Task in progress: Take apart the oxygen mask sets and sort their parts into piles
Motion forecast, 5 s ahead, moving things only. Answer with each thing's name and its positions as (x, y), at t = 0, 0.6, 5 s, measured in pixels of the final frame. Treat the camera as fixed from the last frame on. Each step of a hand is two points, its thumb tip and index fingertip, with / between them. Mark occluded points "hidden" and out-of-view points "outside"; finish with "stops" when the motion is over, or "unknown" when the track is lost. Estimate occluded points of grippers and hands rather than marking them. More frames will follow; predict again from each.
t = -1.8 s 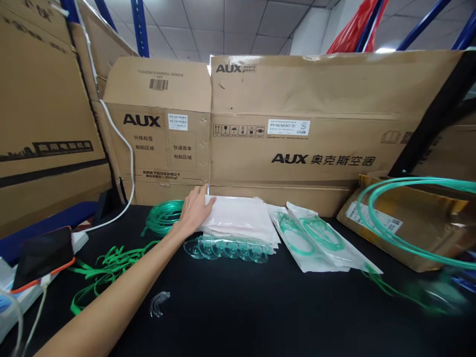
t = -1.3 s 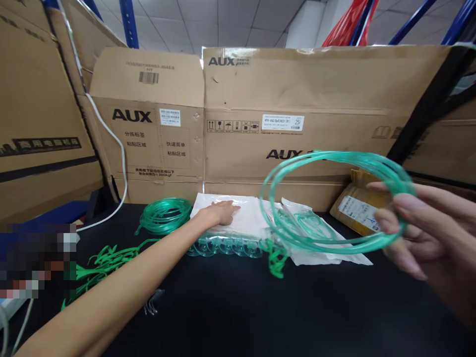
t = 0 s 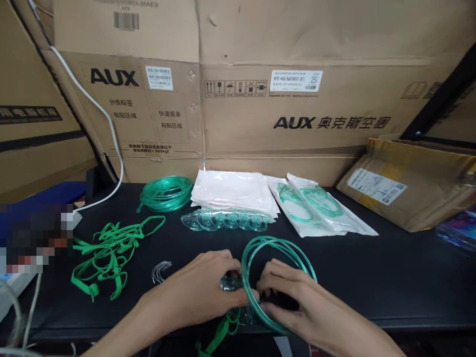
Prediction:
green tubing coil: (278, 282) (276, 266) hidden
clear green oxygen mask: (237, 290) (237, 293) (208, 251)
green elastic strap: (222, 330) (225, 338) (217, 288)
left hand: (254, 295)/(248, 287) (246, 283)/(246, 298) unknown
right hand: (259, 302)/(259, 304) (263, 291)/(250, 281) unknown

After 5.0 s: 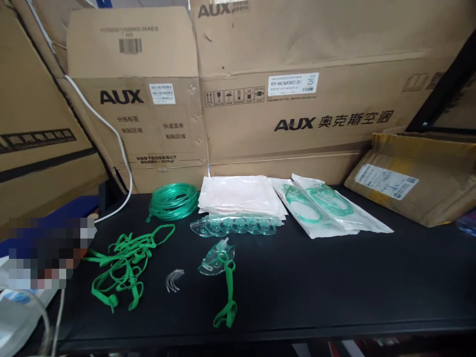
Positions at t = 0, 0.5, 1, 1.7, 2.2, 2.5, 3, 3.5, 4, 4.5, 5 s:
clear green oxygen mask: (216, 259) (216, 259) (216, 259) (240, 258) (249, 246) (250, 245) (262, 247) (261, 251) (272, 247) (264, 253) (271, 256)
green elastic strap: (228, 297) (228, 297) (228, 297) (234, 284) (238, 250) (244, 260) (241, 275) (240, 279) (249, 255) (246, 253) (248, 261)

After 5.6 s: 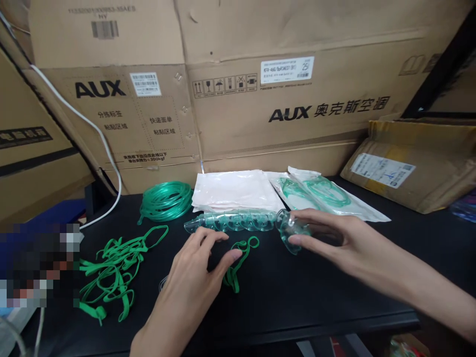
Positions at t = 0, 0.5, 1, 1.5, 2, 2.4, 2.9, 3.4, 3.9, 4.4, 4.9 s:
clear green oxygen mask: (293, 231) (289, 242) (294, 242) (253, 257) (253, 261) (256, 260) (258, 263) (264, 255) (257, 259) (258, 264) (261, 269)
metal nose clip: hidden hidden hidden (242, 251) (245, 262) (245, 259) (249, 261) (255, 252) (251, 250) (250, 257) (245, 266)
left hand: (234, 250)/(229, 238) (240, 266)/(243, 277) unknown
right hand: (290, 235)/(285, 215) (286, 246)/(278, 219) (288, 247)/(279, 221) (244, 266)/(230, 243) (257, 261)/(250, 249) (252, 260)/(248, 241) (251, 258)/(245, 245) (257, 252)/(253, 238) (254, 256)/(247, 241) (252, 257)/(245, 246) (253, 279)/(252, 253)

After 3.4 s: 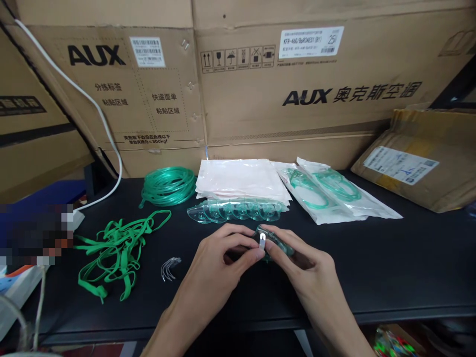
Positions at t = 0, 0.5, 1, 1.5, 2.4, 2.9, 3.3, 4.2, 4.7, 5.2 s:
clear green oxygen mask: (272, 245) (265, 248) (264, 253) (268, 259) (271, 263) (265, 259) (265, 257) (293, 205) (280, 210) (276, 209)
metal nose clip: (263, 241) (258, 240) (256, 247) (250, 254) (253, 257) (205, 264) (173, 269) hidden hidden hidden
left hand: (261, 248)/(265, 252) (257, 245)/(261, 254) (256, 252)/(262, 240) (255, 267)/(259, 244) (259, 269)/(262, 243) (199, 270)/(195, 270) (178, 278)/(186, 247) (261, 209)/(263, 201) stops
right hand: (264, 241)/(260, 227) (261, 245)/(253, 229) (258, 246)/(251, 235) (258, 268)/(258, 242) (263, 267)/(258, 248) (261, 265)/(258, 245) (261, 263)/(257, 242) (291, 206)/(283, 193) (286, 210)/(278, 198) (286, 211)/(275, 199)

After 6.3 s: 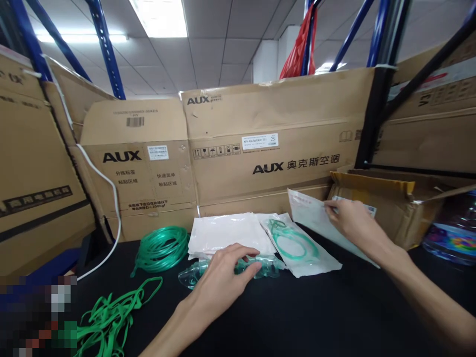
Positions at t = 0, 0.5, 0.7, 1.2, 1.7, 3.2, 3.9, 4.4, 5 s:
white and clear pouch: (321, 220) (229, 222) (217, 219) (219, 224) (241, 233) (230, 234) (225, 235) stops
green tubing coil: (264, 225) (233, 220) (218, 219) (223, 222) (248, 233) (295, 313) (257, 338) (251, 338) (250, 339)
oxygen mask with green strap: hidden (224, 211) (210, 207) (217, 209) (235, 220) (258, 311) (229, 325) (229, 327) (232, 340)
left hand: (259, 264)/(262, 258) (236, 226)/(235, 210) (213, 224)/(210, 207) (225, 237)/(224, 214) (194, 208)/(210, 218) (234, 241)/(233, 232) (242, 314)/(247, 288) (239, 342)/(236, 323) (233, 341)/(225, 343)
right hand: (319, 208)/(319, 209) (251, 254)/(233, 240) (273, 234)/(262, 223) (260, 236)/(260, 242) (269, 229)/(266, 233) (320, 289)/(325, 320) (257, 313)/(249, 307) (243, 326)/(243, 332) (253, 323)/(252, 352)

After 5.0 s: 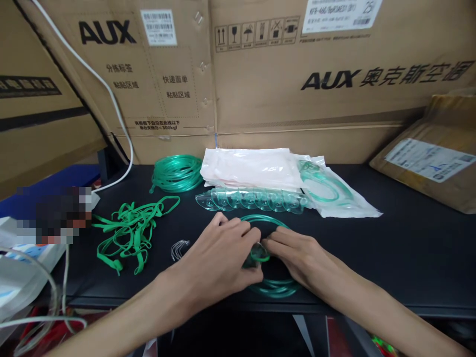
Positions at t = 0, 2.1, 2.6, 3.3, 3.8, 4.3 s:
green tubing coil: (269, 256) (324, 246) (172, 147) (175, 164) stops
oxygen mask with green strap: (255, 255) (215, 246) (215, 246) (215, 246) (250, 219) (260, 218)
left hand: (254, 255)/(247, 256) (300, 226)/(294, 213) (171, 139)/(165, 147) (183, 134)/(180, 137) (238, 203)/(239, 207) (252, 226)/(256, 227)

